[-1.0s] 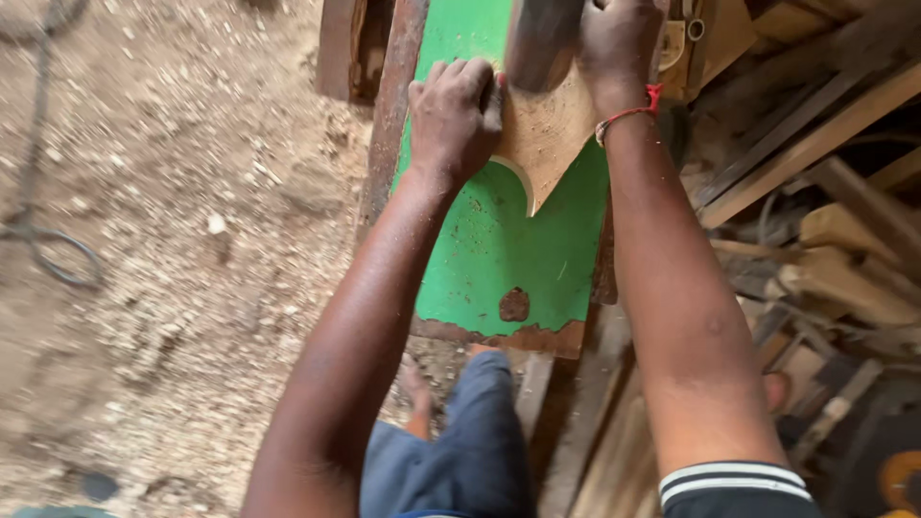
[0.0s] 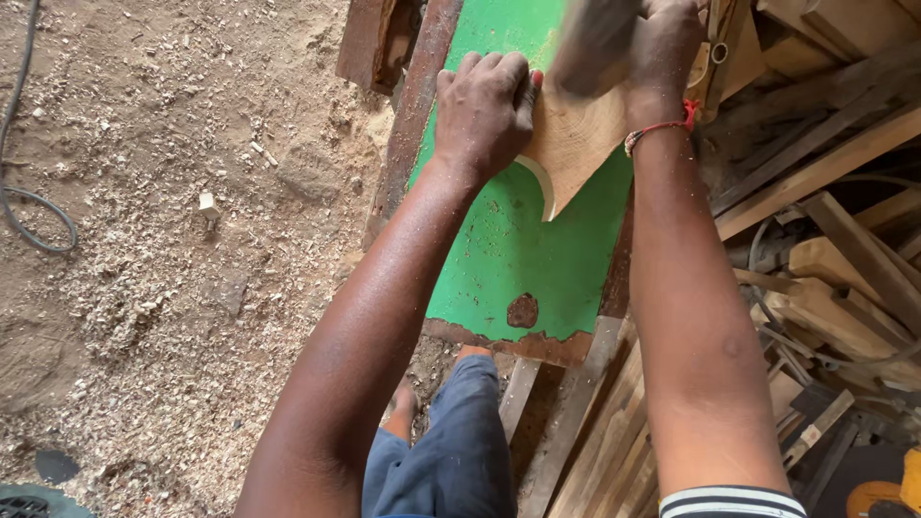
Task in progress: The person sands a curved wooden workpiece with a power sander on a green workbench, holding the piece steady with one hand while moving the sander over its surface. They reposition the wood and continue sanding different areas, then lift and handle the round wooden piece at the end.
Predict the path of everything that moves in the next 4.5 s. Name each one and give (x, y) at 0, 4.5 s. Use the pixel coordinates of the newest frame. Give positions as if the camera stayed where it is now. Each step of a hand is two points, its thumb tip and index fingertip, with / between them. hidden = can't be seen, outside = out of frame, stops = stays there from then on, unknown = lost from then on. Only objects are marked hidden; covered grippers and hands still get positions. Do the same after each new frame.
left hand: (540, 73)/(523, 85) (550, 61)/(531, 68)

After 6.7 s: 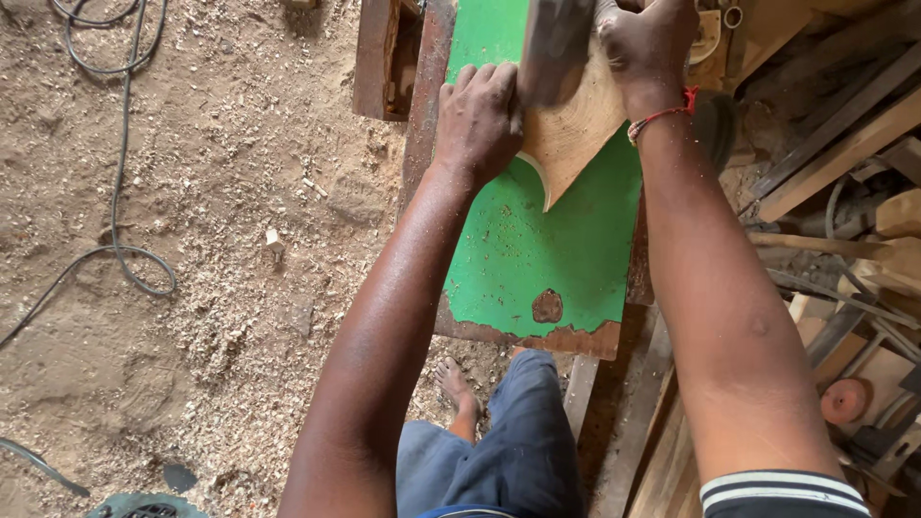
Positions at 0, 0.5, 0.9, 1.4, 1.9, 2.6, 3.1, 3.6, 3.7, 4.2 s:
left hand: (519, 88)/(515, 84) (522, 80)/(515, 84) (518, 84)/(516, 74) (523, 82)/(514, 83) (516, 83)/(512, 81) (518, 83)/(513, 80) (520, 82)/(513, 83) (510, 88)/(513, 87) (516, 83)/(515, 83) (531, 69)/(519, 81)
right hand: outside/(634, 15) outside/(624, 11) outside/(616, 2) outside/(613, 9) outside/(618, 13) outside/(624, 16) outside/(629, 19) stops

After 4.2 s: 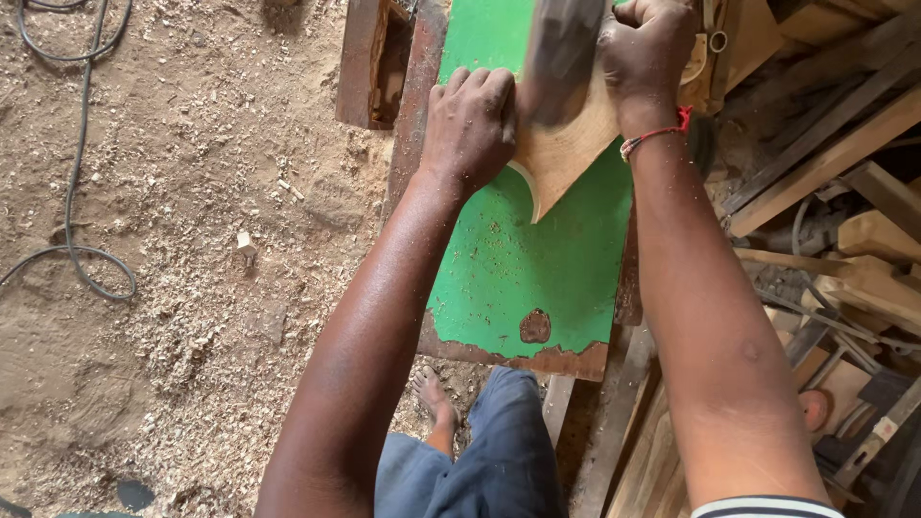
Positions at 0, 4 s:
curved light wooden workpiece: (568, 118) (546, 135)
left hand: (522, 80)/(509, 91) (535, 199)/(495, 94)

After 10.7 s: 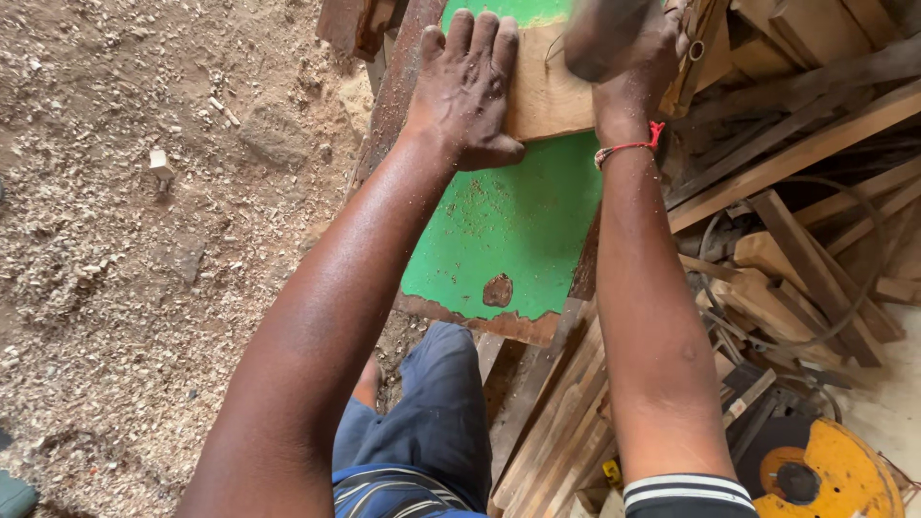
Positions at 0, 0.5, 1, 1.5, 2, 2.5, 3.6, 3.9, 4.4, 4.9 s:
left hand: (511, 148)/(499, 23) (519, 150)/(502, 18) (524, 153)/(513, 4) (516, 144)/(504, 14) (510, 143)/(505, 14) (513, 147)/(511, 9) (518, 149)/(519, 2) (519, 145)/outside (529, 152)/(529, 10) unknown
right hand: (628, 5)/(628, 7) (605, 17)/outside (627, 7)/(630, 11) (631, 21)/outside (611, 17)/(624, 1) (620, 26)/outside (602, 23)/(624, 18) (606, 21)/(629, 23) (611, 27)/(638, 15) (613, 31)/(649, 10)

